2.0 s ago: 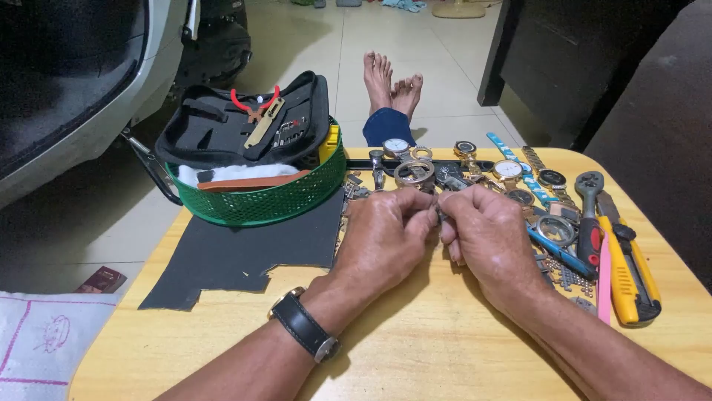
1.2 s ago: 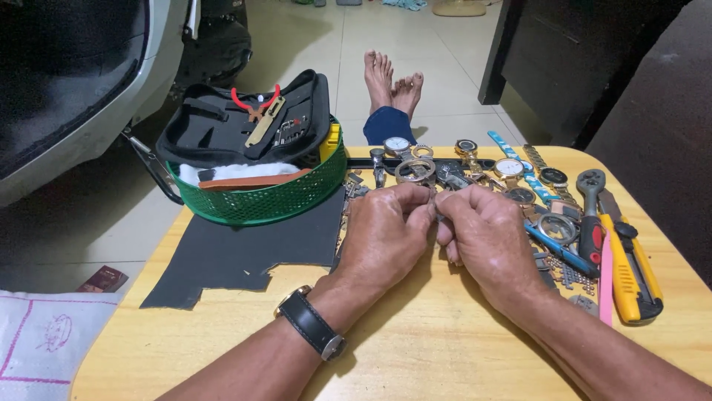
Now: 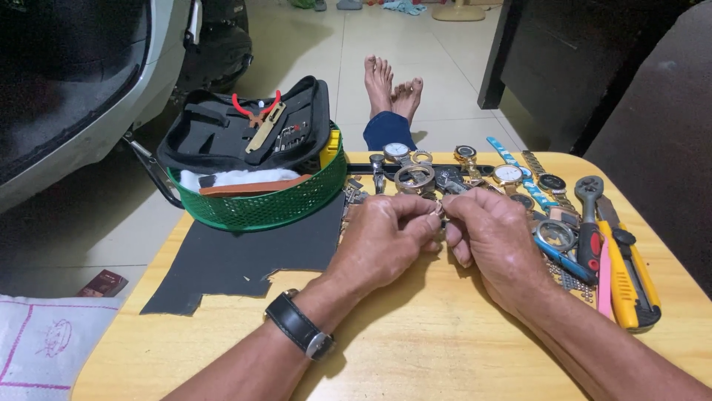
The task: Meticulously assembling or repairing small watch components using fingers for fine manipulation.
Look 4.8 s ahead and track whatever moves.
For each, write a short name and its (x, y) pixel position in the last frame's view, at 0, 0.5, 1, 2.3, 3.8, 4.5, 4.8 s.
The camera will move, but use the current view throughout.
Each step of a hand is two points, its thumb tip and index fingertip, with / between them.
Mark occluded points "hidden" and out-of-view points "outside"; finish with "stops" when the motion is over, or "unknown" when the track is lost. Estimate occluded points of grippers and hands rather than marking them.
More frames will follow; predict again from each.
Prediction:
left hand: (435, 223)/(444, 219) (430, 215)/(436, 205) (428, 212)/(440, 202) (430, 218)/(445, 207) (426, 217)/(441, 208) (427, 222)/(436, 214) (430, 221)/(436, 214)

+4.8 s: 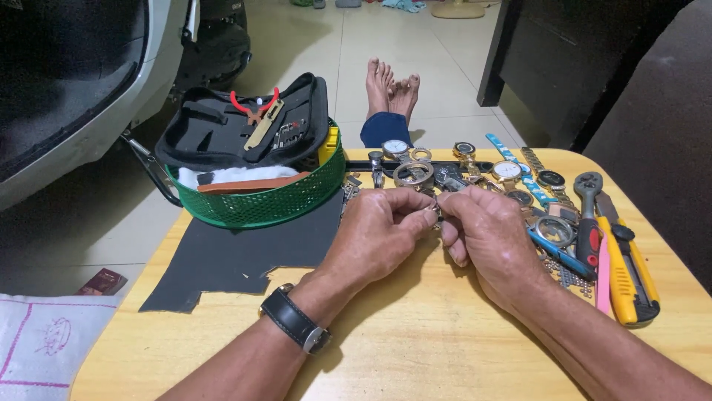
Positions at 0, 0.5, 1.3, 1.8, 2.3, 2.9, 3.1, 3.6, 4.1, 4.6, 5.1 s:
left hand: (429, 217)/(436, 211) (430, 219)/(437, 212) (436, 220)/(444, 211) (425, 215)/(437, 200) (431, 223)/(443, 201) (435, 222)/(448, 198) (442, 224)/(457, 203) (443, 219)/(448, 205) (435, 212)/(443, 202) (433, 212)/(438, 200) (430, 219)/(441, 206)
right hand: (446, 199)/(442, 212) (447, 199)/(443, 213) (449, 194)/(442, 207) (445, 200)/(436, 213) (443, 198)/(437, 211) (455, 191)/(449, 203) (460, 187)/(453, 200) (457, 190)/(454, 202) (453, 194)/(452, 204) (453, 192)/(451, 203) (451, 200)/(448, 217)

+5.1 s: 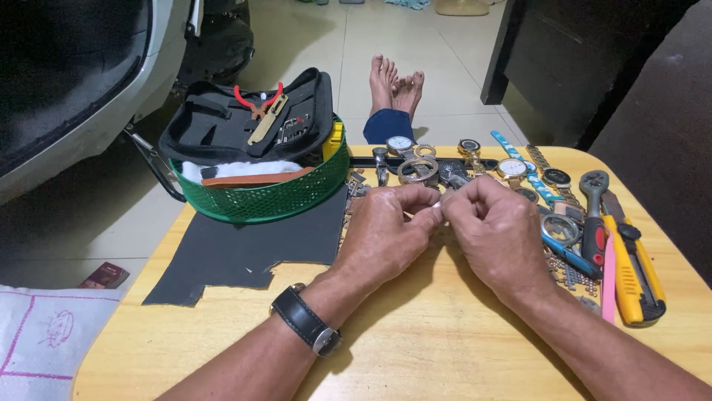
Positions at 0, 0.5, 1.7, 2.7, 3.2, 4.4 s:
small metal watch with bangle band: (438, 206) (443, 214) (453, 197) (449, 193) (451, 190) (443, 189)
left hand: (434, 216)/(445, 203) (433, 226)/(444, 217) (447, 196)/(446, 202) (433, 195)/(443, 194) (438, 199)/(446, 200) (449, 208)/(440, 189)
right hand: (455, 197)/(452, 214) (450, 205)/(449, 223) (470, 188)/(464, 200) (469, 182)/(463, 195) (461, 188)/(453, 202) (461, 189)/(452, 208)

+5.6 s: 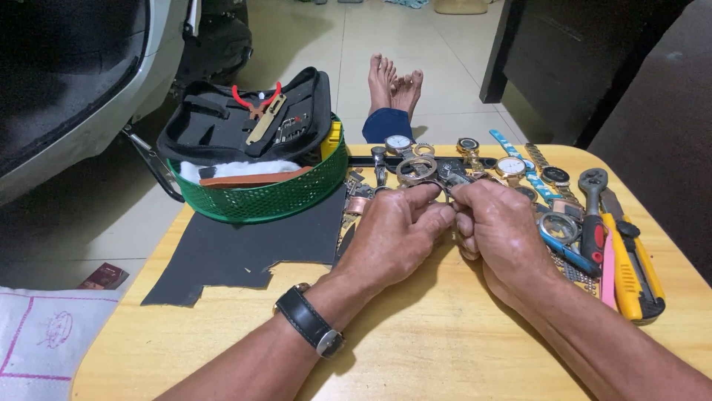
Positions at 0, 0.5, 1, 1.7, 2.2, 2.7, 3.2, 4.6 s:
left hand: (449, 215)/(436, 190) (440, 214)/(434, 190) (435, 211)/(425, 185) (443, 211)/(425, 182) (444, 210)/(428, 178) (447, 209)/(433, 175) (450, 209)/(435, 175) (438, 211)/(431, 192)

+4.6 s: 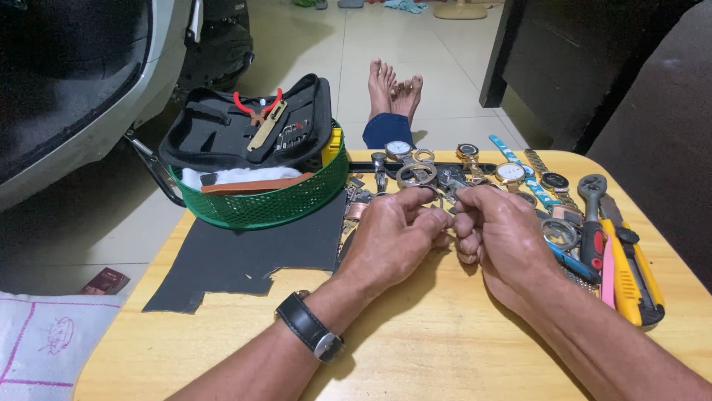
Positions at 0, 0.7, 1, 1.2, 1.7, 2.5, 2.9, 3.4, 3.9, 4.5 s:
left hand: (438, 215)/(432, 196) (430, 204)/(445, 204) (419, 194)/(437, 212) (424, 193)/(440, 218) (433, 216)/(445, 214) (427, 217)/(442, 216) (429, 215)/(441, 216) (430, 215)/(440, 220) (427, 211)/(438, 216) (432, 222)/(446, 229)
right hand: (464, 195)/(459, 204) (457, 196)/(454, 206) (463, 193)/(457, 201) (462, 202)/(455, 205) (455, 193)/(444, 192) (453, 197)/(442, 200) (454, 198)/(444, 201) (454, 202)/(444, 202) (456, 204)/(448, 200) (457, 198)/(446, 194)

